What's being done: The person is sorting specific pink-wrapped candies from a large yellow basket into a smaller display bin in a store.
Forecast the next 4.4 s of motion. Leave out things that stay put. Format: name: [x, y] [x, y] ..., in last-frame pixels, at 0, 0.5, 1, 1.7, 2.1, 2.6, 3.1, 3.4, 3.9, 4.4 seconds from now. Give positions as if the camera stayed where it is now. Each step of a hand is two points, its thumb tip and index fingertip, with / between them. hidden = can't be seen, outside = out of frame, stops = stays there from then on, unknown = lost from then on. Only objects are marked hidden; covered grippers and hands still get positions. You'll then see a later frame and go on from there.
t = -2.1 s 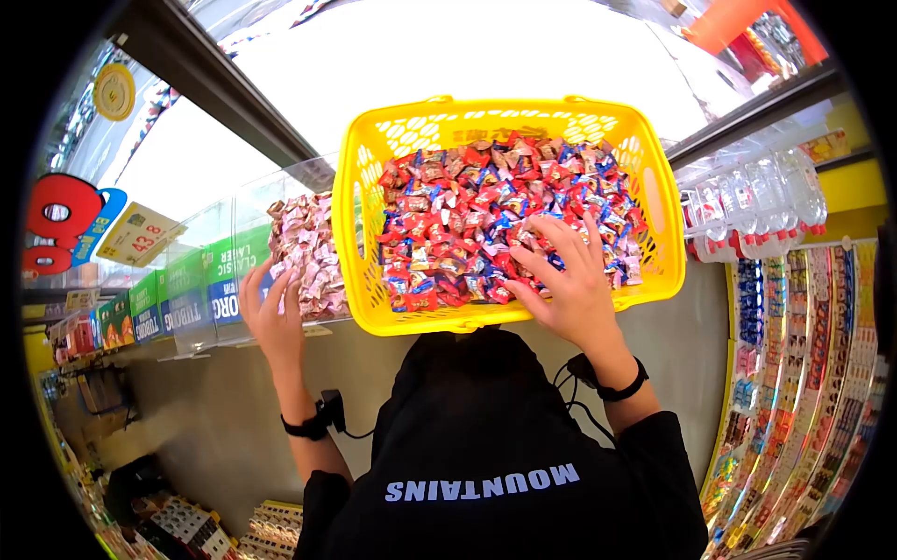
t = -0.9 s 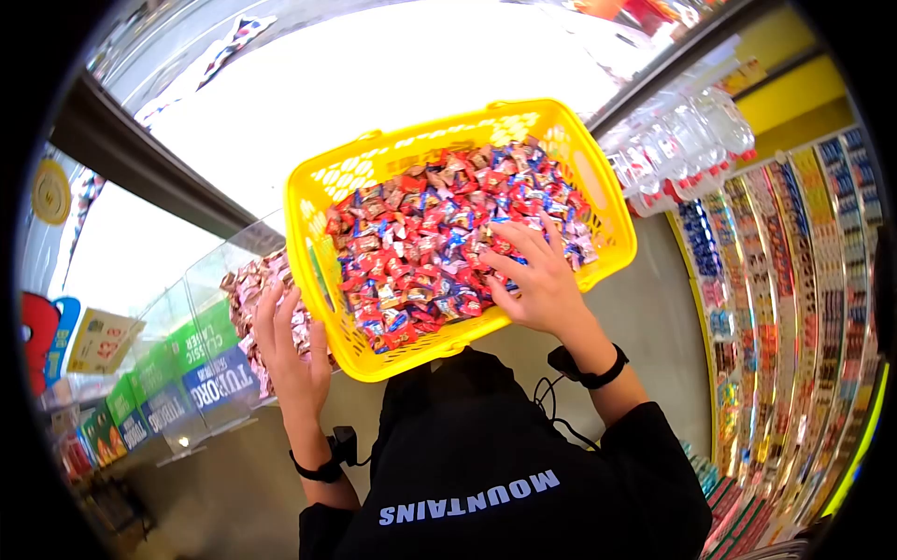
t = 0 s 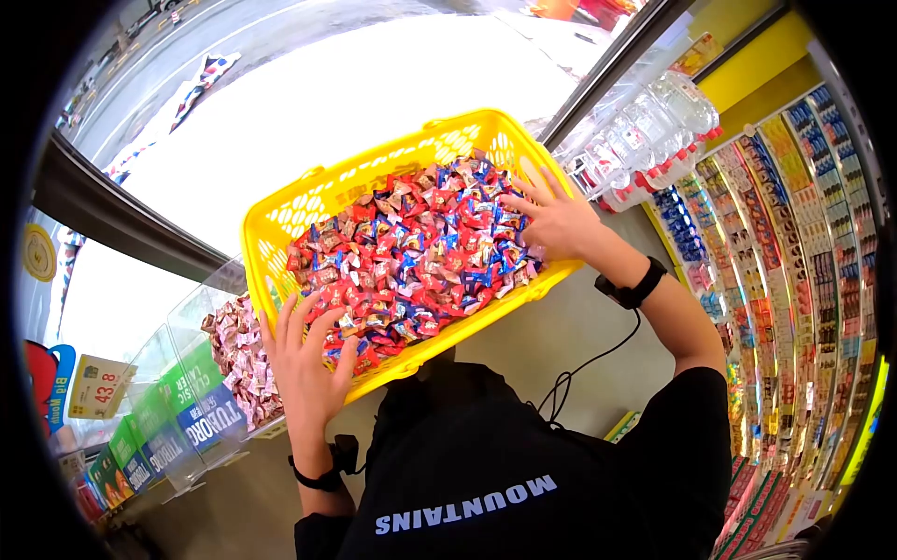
pink-wrapped candy: hidden [499, 271] [453, 334] [375, 384] [246, 407] hidden hidden hidden hidden hidden
left hand: [349, 339]/[338, 313] [354, 341]/[344, 316] [443, 345]/[442, 326] [375, 391]/[360, 375] [246, 408]/[233, 397] [211, 386]/[187, 361] [240, 377]/[221, 352] [330, 366]/[309, 334] [372, 339]/[353, 305] [370, 340]/[349, 308]
right hand: [538, 253]/[533, 247] [512, 273]/[519, 266] [467, 333]/[465, 319] [390, 374]/[374, 364] [284, 409]/[261, 388] [292, 383]/[277, 363] [338, 387]/[322, 364] [443, 338]/[435, 310] [546, 267]/[535, 244] [431, 219]/[423, 218]

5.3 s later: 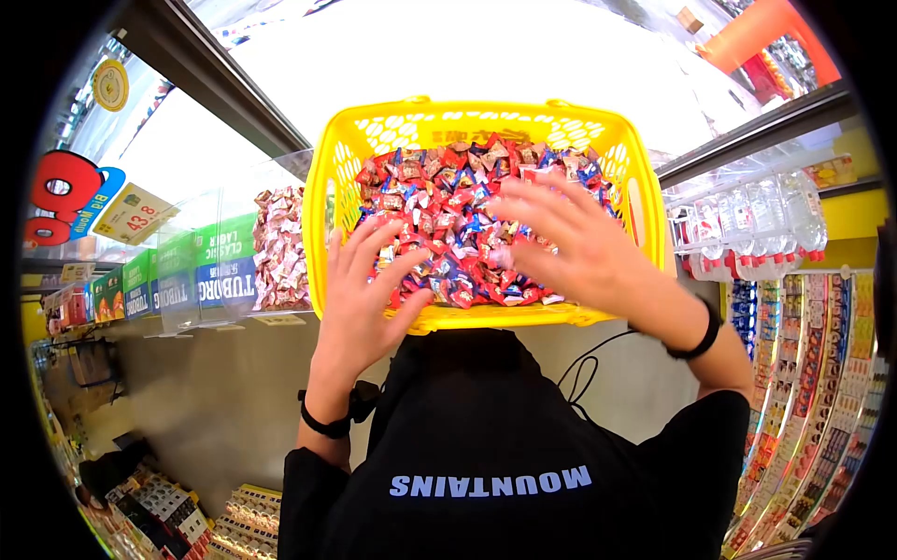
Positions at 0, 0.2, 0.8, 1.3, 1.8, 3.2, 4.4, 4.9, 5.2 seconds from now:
pink-wrapped candy: [500, 256] [498, 316] [494, 319] [367, 332] hidden hidden hidden hidden hidden
left hand: [419, 295]/[422, 256] [488, 319]/[500, 296] [478, 326]/[488, 301] [358, 341]/[348, 319] [273, 305]/[267, 287] [407, 280]/[405, 247] [408, 281]/[406, 255] [418, 324]/[424, 300] [407, 319]/[406, 315]
right hand: [520, 264]/[521, 250] [518, 322]/[516, 303] [518, 325]/[520, 314] [400, 322]/[394, 317] [416, 291]/[404, 275] [636, 266]/[646, 255] [602, 253]/[603, 243] [445, 329]/[448, 310] [427, 336]/[430, 314]

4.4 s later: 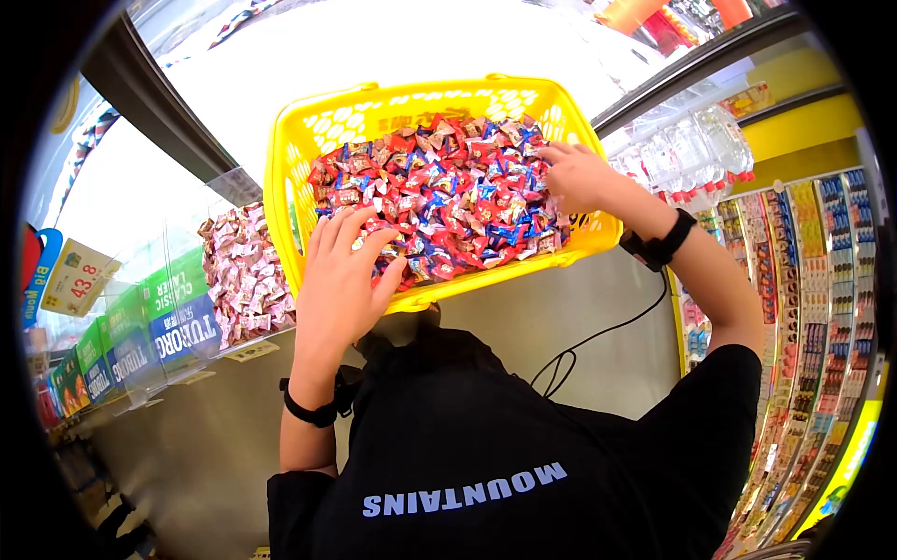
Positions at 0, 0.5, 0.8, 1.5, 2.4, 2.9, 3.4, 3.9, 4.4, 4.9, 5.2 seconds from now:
pink-wrapped candy: hidden [434, 283] [418, 292] [347, 303] hidden hidden hidden hidden hidden hidden hidden
pink-wrapped candy: hidden hidden hidden hidden hidden hidden hidden [550, 222] [339, 328] [298, 341] [299, 343]
left hand: [394, 259]/[388, 233] [417, 298]/[421, 269] [404, 296]/[404, 290] [323, 312]/[315, 311] [215, 300]/[210, 294] [262, 295]/[254, 276] [350, 287]/[354, 263] [354, 292]/[352, 276] [337, 336]/[324, 325] [300, 351]/[287, 339] [306, 355]/[293, 336]
right hand: [559, 204]/[556, 195] [447, 295]/[447, 273] [429, 309]/[429, 283] [375, 313]/[374, 290] [386, 269]/[370, 257] [377, 274]/[372, 261] [553, 244]/[566, 234] [555, 230]/[562, 219] [353, 336]/[342, 322] [311, 344]/[299, 330] [312, 345]/[288, 332]

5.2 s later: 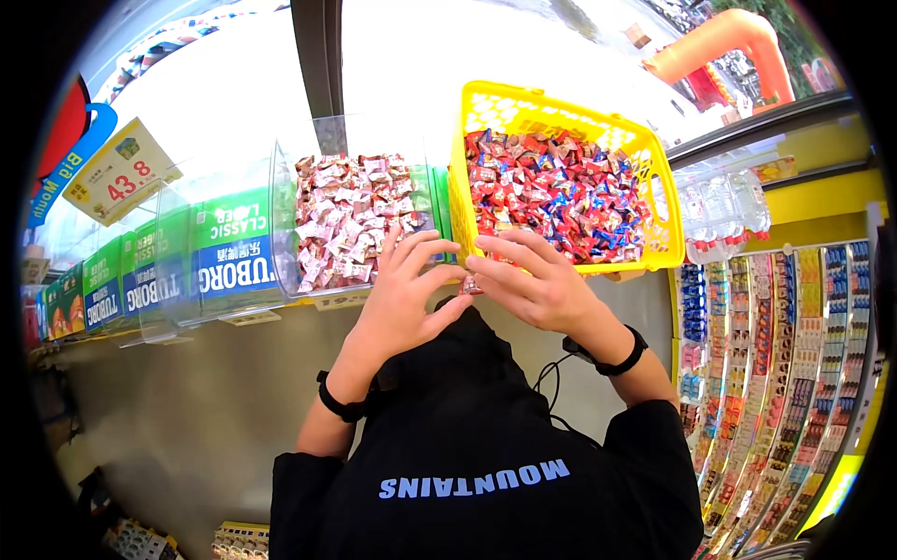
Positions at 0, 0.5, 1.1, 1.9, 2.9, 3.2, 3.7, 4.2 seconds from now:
pink-wrapped candy: [471, 284] [427, 258] hidden hidden hidden hidden hidden hidden
pink-wrapped candy: hidden hidden hidden hidden hidden hidden [652, 237] [661, 261]
left hand: [465, 300]/[461, 278] [425, 273]/[413, 258] [404, 268]/[402, 241] [607, 255]/[621, 229] [629, 255]/[630, 253] [624, 245]/[621, 244] [646, 231]/[648, 226] [652, 263]/[662, 256]
right hand: [487, 288]/[477, 269] [497, 278]/[492, 257] [489, 277]/[490, 250] [651, 268]/[661, 249] [669, 250]/[676, 235] [668, 251]/[676, 237] [668, 252]/[676, 238] [662, 262]/[663, 258]

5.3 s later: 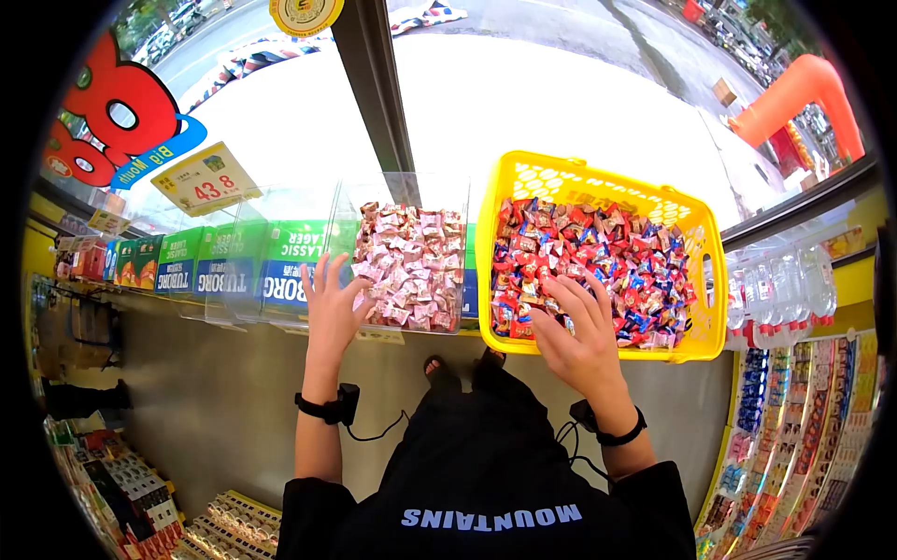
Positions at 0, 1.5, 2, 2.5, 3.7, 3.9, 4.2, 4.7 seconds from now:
pink-wrapped candy: hidden hidden hidden hidden [674, 349] [670, 354] [660, 369] [558, 360]
left hand: [369, 304]/[365, 290] [539, 343]/[555, 325] [622, 333]/[628, 312] [616, 326]/[622, 312] [649, 352]/[662, 322] [656, 358]/[671, 347] [652, 373]/[661, 366] [553, 371]/[551, 353]
right hand: [541, 325]/[538, 314] [690, 347]/[698, 338] [675, 349]/[673, 325] [658, 336]/[655, 326] [680, 354]/[687, 348] [673, 360]/[682, 354] [662, 369]/[668, 360] [582, 360]/[579, 350]

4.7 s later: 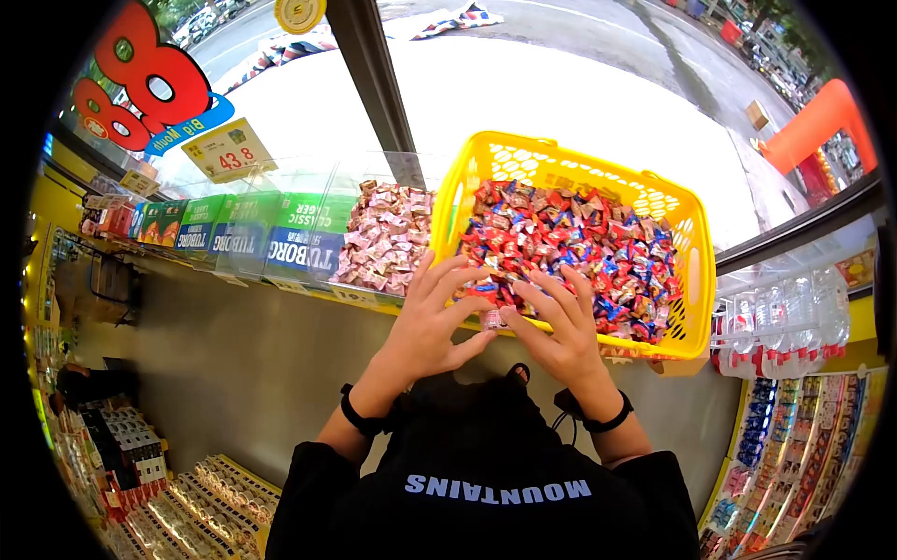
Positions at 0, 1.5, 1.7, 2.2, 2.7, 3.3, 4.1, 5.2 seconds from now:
pink-wrapped candy: hidden hidden hidden hidden hidden [635, 277] [612, 340] [363, 194]
left hand: [488, 331]/[484, 310] [487, 268]/[498, 241] [545, 292]/[557, 267] [560, 298]/[568, 270] [560, 299]/[569, 271] [557, 297]/[567, 272] [595, 343]/[608, 325] [360, 197]/[353, 196]
right hand: [520, 325]/[512, 310] [592, 314]/[606, 300] [645, 321]/[655, 306] [641, 334]/[637, 320] [629, 336]/[622, 323] [635, 287]/[640, 275] [624, 349]/[633, 335] [528, 278]/[533, 262]

